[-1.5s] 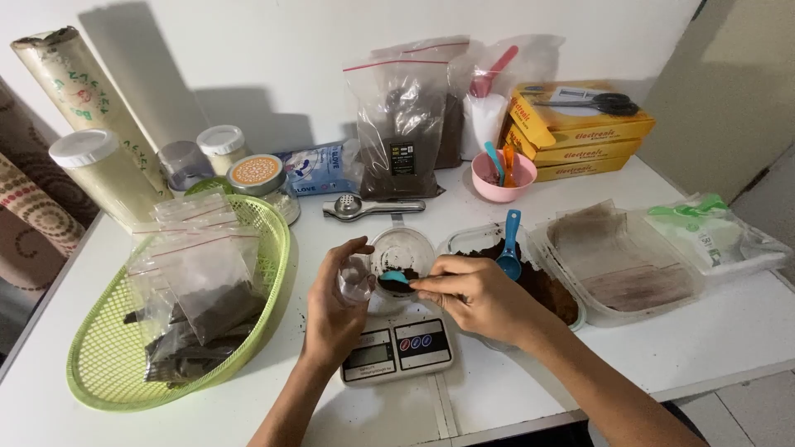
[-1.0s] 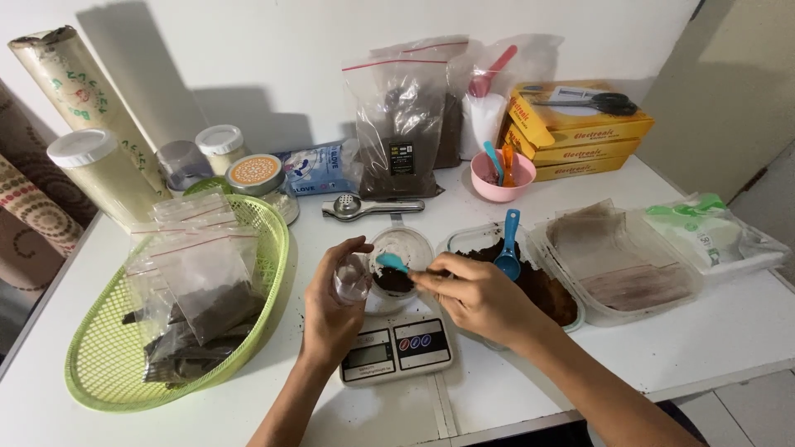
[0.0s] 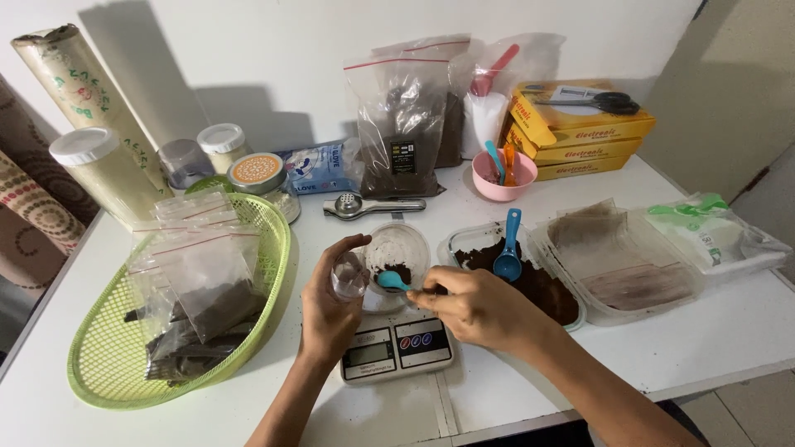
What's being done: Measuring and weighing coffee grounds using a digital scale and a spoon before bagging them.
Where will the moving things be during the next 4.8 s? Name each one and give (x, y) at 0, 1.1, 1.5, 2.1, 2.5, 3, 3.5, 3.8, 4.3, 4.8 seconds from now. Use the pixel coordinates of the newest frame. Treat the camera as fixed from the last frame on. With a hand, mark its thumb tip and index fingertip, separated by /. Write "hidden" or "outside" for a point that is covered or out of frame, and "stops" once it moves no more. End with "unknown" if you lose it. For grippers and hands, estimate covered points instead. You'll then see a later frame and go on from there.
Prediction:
small teal plastic spoon: (402, 286) (404, 284) (408, 273) (415, 257) (396, 258) (383, 263) (391, 248) (405, 256) (398, 269) (398, 274)
left hand: (366, 278)/(363, 235) (370, 274)/(354, 239) (379, 276)/(356, 240) (371, 278)/(344, 240) stops
right hand: (435, 301)/(419, 305) (421, 295)/(407, 281) (425, 278)/(418, 268) (437, 259)/(430, 251) (420, 258)/(411, 248) (374, 268)/(362, 258) (412, 250)/(402, 246) (426, 273)/(419, 273) (415, 291)/(409, 289) (418, 293)/(408, 291)

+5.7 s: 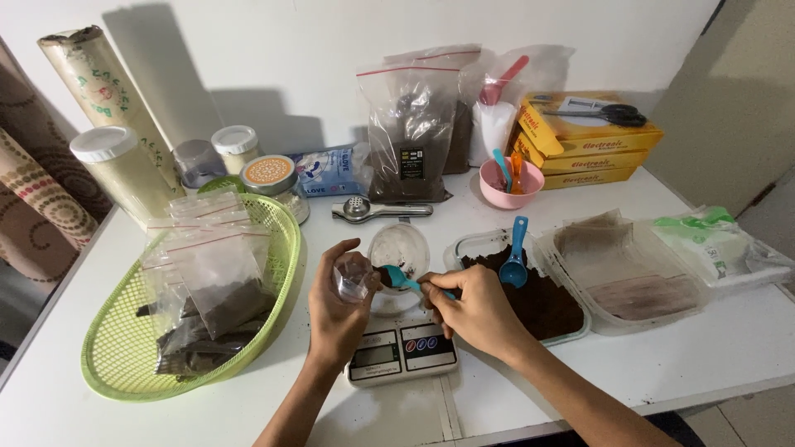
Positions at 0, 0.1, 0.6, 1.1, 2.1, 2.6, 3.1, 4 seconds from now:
small teal plastic spoon: (411, 284) (407, 283) (410, 275) (415, 270) (385, 273) (376, 264) (409, 279) (562, 303)
small clear zip bag: (353, 279) (351, 280) (353, 280) (356, 281) (361, 288) (360, 286) (357, 287) (376, 281)
clear round plastic cup: (399, 256) (399, 256) (399, 256) (399, 256) (399, 256) (399, 256) (399, 256) (442, 267)
left hand: (374, 274)/(354, 242) (380, 275)/(358, 242) (383, 276)/(362, 245) (383, 280)/(350, 239) (390, 288)/(360, 240) (389, 286)/(361, 241) (386, 282)/(363, 243) (397, 269)/(397, 251)
right hand: (427, 292)/(414, 284) (419, 294)/(410, 280) (421, 280)/(415, 276) (429, 277)/(421, 270) (396, 274)/(387, 269) (407, 268)/(395, 267) (432, 288)/(426, 289) (561, 282)/(569, 296)

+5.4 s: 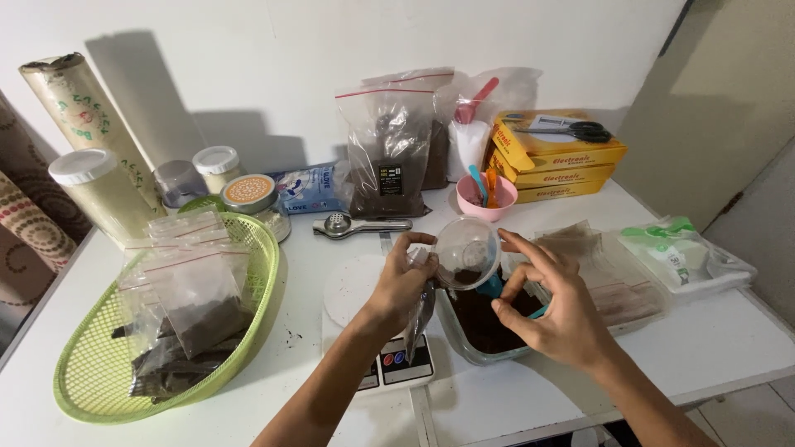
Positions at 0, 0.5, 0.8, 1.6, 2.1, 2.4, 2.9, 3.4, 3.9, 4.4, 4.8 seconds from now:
small clear zip bag: (421, 302) (431, 301) (434, 284) (450, 286) (451, 289) (452, 287) (428, 277) (360, 246) (372, 249) (420, 278) (429, 290)
clear round plastic cup: (467, 252) (487, 260) (500, 257) (487, 251) (467, 263) (456, 260) (468, 220) (388, 267) (376, 284) hidden hidden
left hand: (436, 258)/(437, 240) (450, 264)/(450, 243) (456, 263)/(457, 234) (478, 300)/(435, 230) (479, 301)/(433, 228) (480, 297)/(427, 226) (462, 283)/(419, 225) (398, 267)/(319, 184) (378, 246)/(317, 173) (420, 249)/(396, 202) (438, 265)/(436, 253)
right hand: (499, 308)/(497, 237) (492, 305)/(510, 205) (492, 303)/(493, 206) (486, 305)/(467, 205) (472, 283)/(436, 227) (488, 251)/(430, 234) (456, 271)/(472, 169) (380, 313)/(393, 232) (370, 296)/(398, 216) (445, 234)/(443, 237) (452, 250)/(456, 256)

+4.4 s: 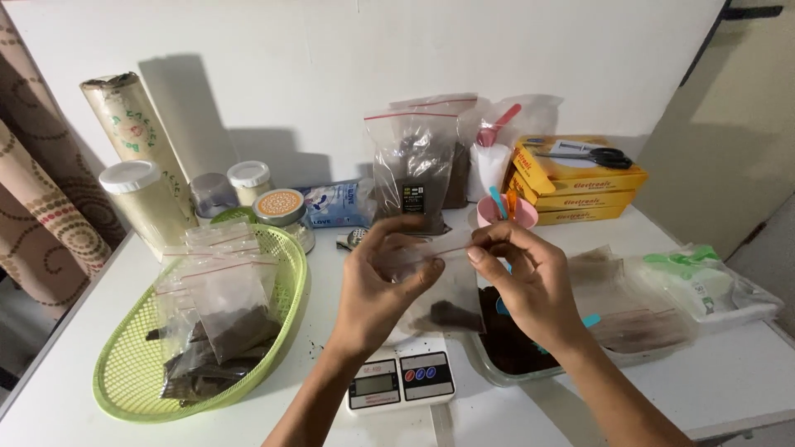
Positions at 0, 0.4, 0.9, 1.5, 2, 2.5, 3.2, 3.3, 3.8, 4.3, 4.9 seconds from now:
small clear zip bag: (445, 292) (454, 304) (470, 313) (472, 308) (487, 291) (465, 289) (459, 319) (444, 310) (378, 275) (320, 265) (216, 282)
left hand: (446, 263)/(423, 218) (463, 280)/(460, 269) (481, 283)/(471, 281) (462, 287)/(456, 283) (441, 279)/(443, 277) (430, 261)/(433, 258) (442, 281)/(446, 276) (428, 271)/(432, 267) (356, 239)/(359, 230) (278, 235)/(278, 225) (159, 255)/(161, 252)
right hand: (471, 250)/(468, 253) (477, 266)/(479, 272) (481, 272)/(479, 280) (490, 272)/(487, 280) (518, 254)/(507, 264) (511, 258)/(503, 262) (459, 284)/(460, 282) (459, 282)/(468, 275) (396, 255)/(433, 244) (436, 238)/(453, 239) (521, 257)/(529, 234)

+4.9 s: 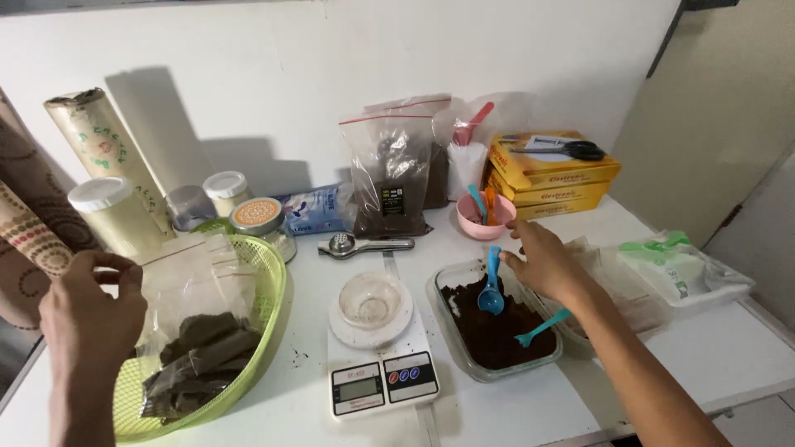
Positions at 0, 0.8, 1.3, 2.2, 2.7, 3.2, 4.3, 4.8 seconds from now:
blue measuring scoop: (492, 286) (480, 296) (467, 299) (485, 285) (491, 316) (494, 301) (497, 271) (391, 271)
left hand: (131, 274)/(132, 270) (326, 316)/(324, 304) (314, 324)/(318, 314) (307, 335)/(312, 324) (305, 335)/(312, 323) (306, 336)/(312, 324) (308, 335)/(313, 325) (318, 332)/(314, 322)
right hand: (500, 255)/(507, 231) (497, 279)/(493, 281) (471, 291)/(472, 283) (476, 274)/(490, 271) (493, 306)/(491, 306) (506, 280)/(505, 285) (518, 250)/(514, 250) (419, 255)/(416, 247)

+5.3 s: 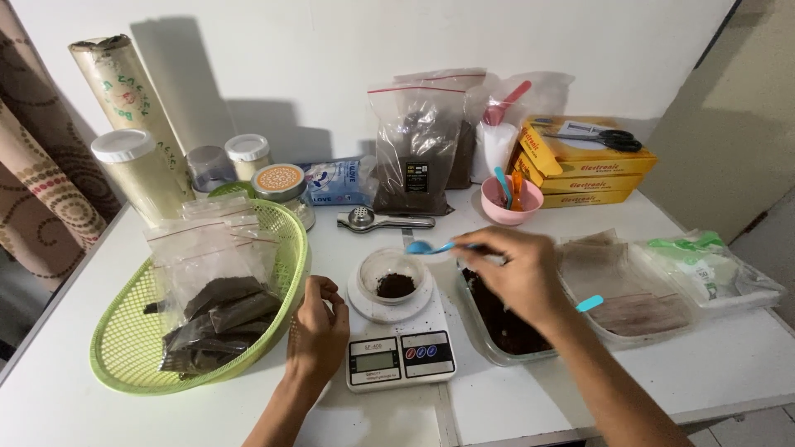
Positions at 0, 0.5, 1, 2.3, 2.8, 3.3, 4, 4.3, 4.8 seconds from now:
blue measuring scoop: (434, 248) (517, 263) (517, 319) (531, 277) (532, 266) (533, 265) (519, 256) (496, 260) (444, 244)
right hand: (454, 254)/(457, 241) (515, 259)/(518, 251) (523, 328)/(520, 319) (547, 255)/(544, 260) (550, 246)/(546, 252) (550, 246)/(545, 250) (540, 238)/(538, 243) (516, 239)/(515, 244) (468, 222)/(466, 220)

